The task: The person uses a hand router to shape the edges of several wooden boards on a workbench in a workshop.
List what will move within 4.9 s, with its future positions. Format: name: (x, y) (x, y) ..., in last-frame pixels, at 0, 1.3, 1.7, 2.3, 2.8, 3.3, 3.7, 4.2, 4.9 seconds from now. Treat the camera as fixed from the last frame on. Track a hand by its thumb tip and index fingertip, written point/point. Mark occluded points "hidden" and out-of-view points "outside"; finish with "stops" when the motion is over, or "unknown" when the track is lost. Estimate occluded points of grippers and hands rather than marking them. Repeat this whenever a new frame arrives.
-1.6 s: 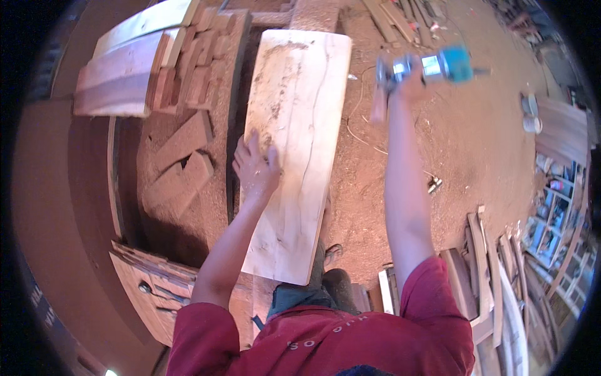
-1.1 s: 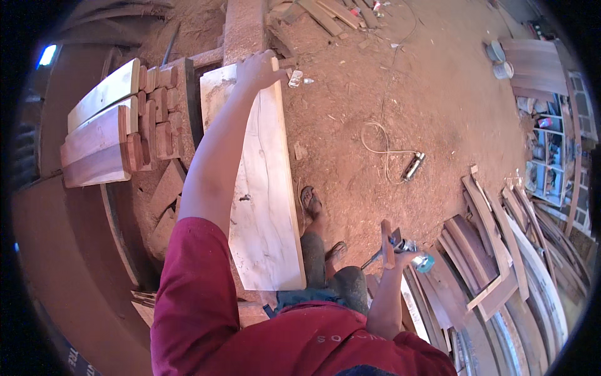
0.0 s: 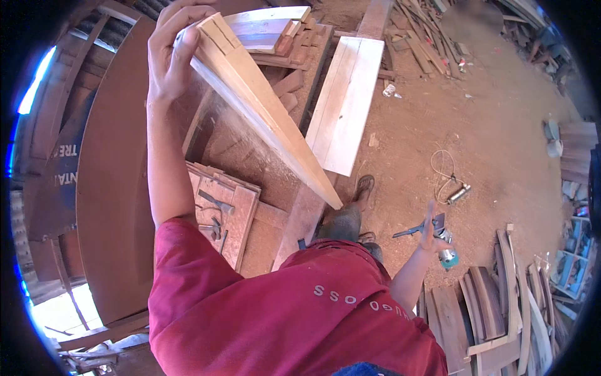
teal hand router with guide fence: (442, 246) (433, 279) (440, 265) (446, 218) (386, 149) (367, 158) (366, 164) (380, 147) (383, 106)
wide pale wooden board: (268, 111) (329, 120) (344, 128) (345, 102) (351, 113) (350, 128) (348, 130) (349, 130) (351, 126)
left hand: (198, 24)/(213, 7) (308, 171)/(314, 158) (328, 206)/(347, 195) (338, 171)/(340, 148) (339, 107)/(326, 98) stops
right hand: (455, 247)/(436, 206) (449, 281)/(444, 246) (454, 265)/(446, 233) (455, 219)/(449, 212) (368, 149)/(389, 145) (347, 156)/(367, 150) (349, 155)/(370, 148) (361, 143)/(388, 137) (364, 106)/(385, 98)

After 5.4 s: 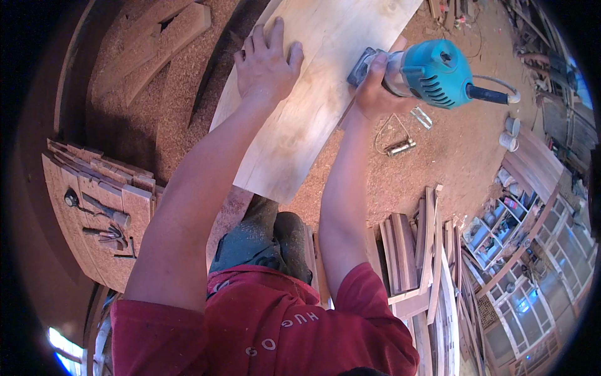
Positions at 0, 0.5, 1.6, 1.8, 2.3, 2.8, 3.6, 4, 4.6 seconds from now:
teal hand router with guide fence: (416, 72) (431, 51) (456, 8) (459, 3) outside outside outside outside (315, 226)
wide pale wooden board: (312, 85) (314, 80) (323, 65) (324, 60) (324, 54) (323, 50) (321, 45) (322, 47) (305, 99)
right hand: (380, 54)/(422, 62) (398, 32)/(442, 47) outside/(463, 13) outside/(467, 8) outside outside outside outside (285, 211)/(332, 195)

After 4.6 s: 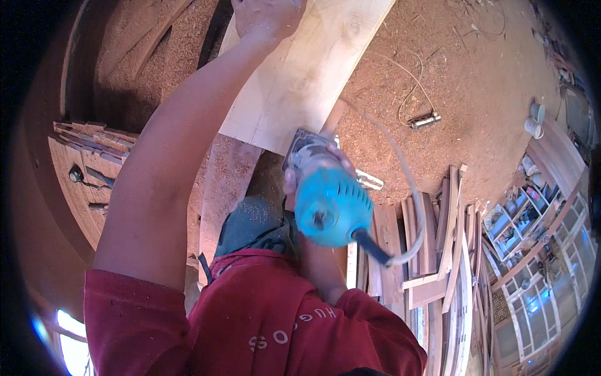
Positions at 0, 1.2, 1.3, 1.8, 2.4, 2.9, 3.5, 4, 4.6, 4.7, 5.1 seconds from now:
teal hand router with guide fence: (324, 188) (391, 92) (397, 89) (429, 15) (348, 151) (407, 72) outside (345, 154) (321, 187) (331, 175) (408, 52)
wide pale wooden board: (312, 47) (311, 39) (312, 38) (310, 36) (307, 45) (310, 38) (314, 34) (306, 39) (300, 47) (300, 46) (303, 55)
right hand: (289, 170)/(345, 150) (342, 72)/(406, 74) (346, 67)/(410, 71) outside/(436, 3) (310, 118)/(366, 97) (351, 48)/(414, 52) outside (309, 130)/(346, 114) (289, 165)/(340, 154) (294, 151)/(347, 139) (346, 54)/(400, 45)

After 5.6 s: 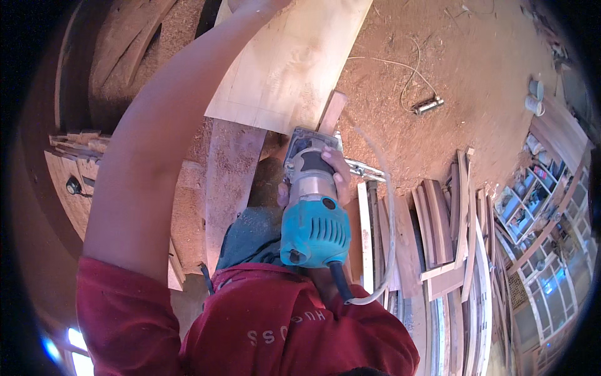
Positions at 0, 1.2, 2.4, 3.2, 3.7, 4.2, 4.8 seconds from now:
teal hand router with guide fence: (314, 202) (319, 189) (409, 26) outside hidden outside outside
wide pale wooden board: (295, 34) (295, 35) (323, 4) outside outside outside outside
right hand: (284, 180)/(348, 174) (313, 168)/(355, 152) (358, 10)/(407, 6) outside unknown

